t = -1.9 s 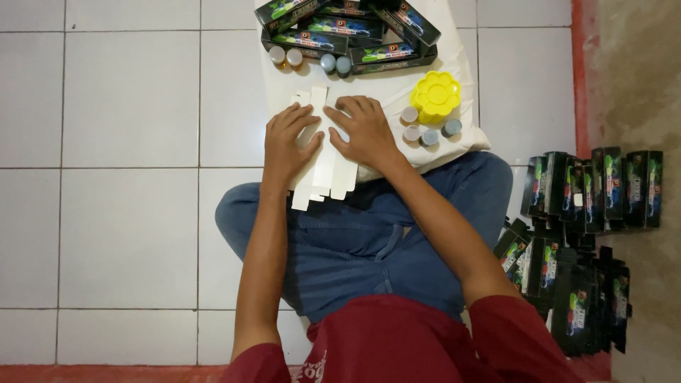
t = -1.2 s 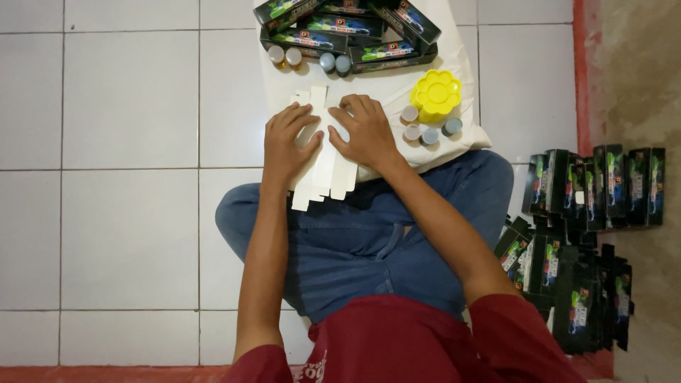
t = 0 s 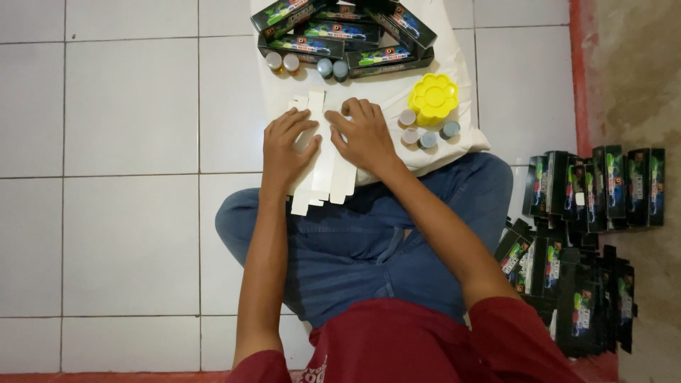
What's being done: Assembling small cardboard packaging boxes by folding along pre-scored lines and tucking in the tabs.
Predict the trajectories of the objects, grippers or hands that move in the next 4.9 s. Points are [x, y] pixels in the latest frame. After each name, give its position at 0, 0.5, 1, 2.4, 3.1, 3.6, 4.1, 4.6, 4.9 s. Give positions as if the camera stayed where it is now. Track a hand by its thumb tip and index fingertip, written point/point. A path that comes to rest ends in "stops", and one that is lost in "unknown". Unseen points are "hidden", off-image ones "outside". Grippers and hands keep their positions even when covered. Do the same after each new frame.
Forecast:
left hand: [321, 137]/[318, 124] [319, 136]/[318, 124] [318, 136]/[318, 125] [315, 133]/[317, 125] [313, 134]/[309, 119] [308, 131]/[294, 104] [299, 128]/[277, 100] [312, 138]/[311, 116] [308, 138]/[314, 115]

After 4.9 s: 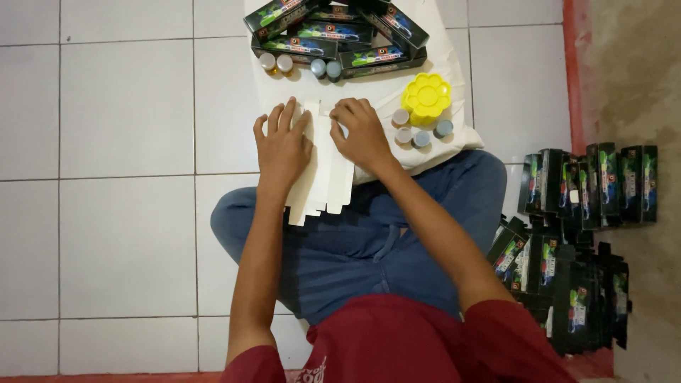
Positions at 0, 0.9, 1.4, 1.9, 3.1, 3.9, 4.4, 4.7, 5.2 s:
left hand: [303, 140]/[308, 116] [310, 131]/[306, 107] stops
right hand: [334, 122]/[330, 118] [330, 127]/[317, 113] [328, 126]/[316, 113] [329, 125]/[317, 113] [330, 124]/[319, 115] [327, 124]/[311, 108] [327, 123]/[315, 108] [326, 116]/[322, 114] [327, 114]/[322, 108]

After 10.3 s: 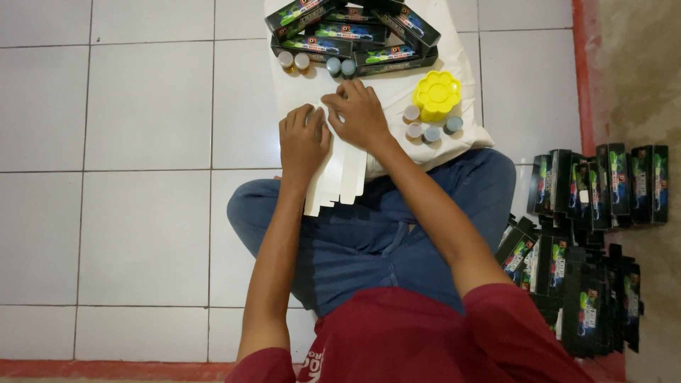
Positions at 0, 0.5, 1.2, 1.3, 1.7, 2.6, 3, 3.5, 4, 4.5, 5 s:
left hand: [325, 124]/[322, 111] [324, 125]/[321, 112] [324, 125]/[322, 112] [324, 126]/[322, 112] [324, 125]/[321, 111] [320, 124]/[313, 113] [317, 123]/[315, 112] [314, 128]/[314, 112] [314, 127]/[314, 112] [310, 127]/[315, 118] [317, 134]/[316, 117]
right hand: [330, 109]/[324, 103] [332, 106]/[331, 105] [327, 109]/[321, 103] [328, 109]/[324, 104] [333, 107]/[331, 106] [330, 117]/[333, 99] [331, 116]/[327, 99] [328, 115]/[326, 101] [336, 115]/[323, 94] [335, 119]/[328, 121] [328, 125]/[327, 120]

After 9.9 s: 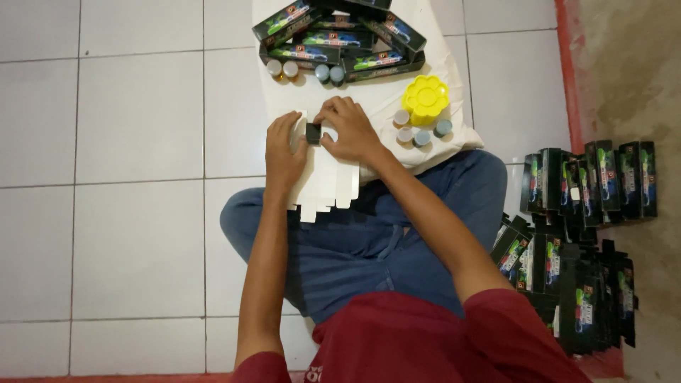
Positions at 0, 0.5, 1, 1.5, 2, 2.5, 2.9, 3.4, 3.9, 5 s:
left hand: [303, 139]/[301, 115] [305, 124]/[290, 101] [313, 121]/[304, 115] [306, 123]/[298, 115] [307, 124]/[302, 117] [308, 127]/[296, 108] [310, 130]/[294, 99] [310, 138]/[304, 124] stops
right hand: [325, 136]/[319, 122] [323, 121]/[322, 115] [325, 112]/[330, 93] [322, 118]/[320, 110] [321, 122]/[326, 124] [324, 116]/[328, 98] [323, 122]/[321, 115] [327, 132]/[317, 128] stops

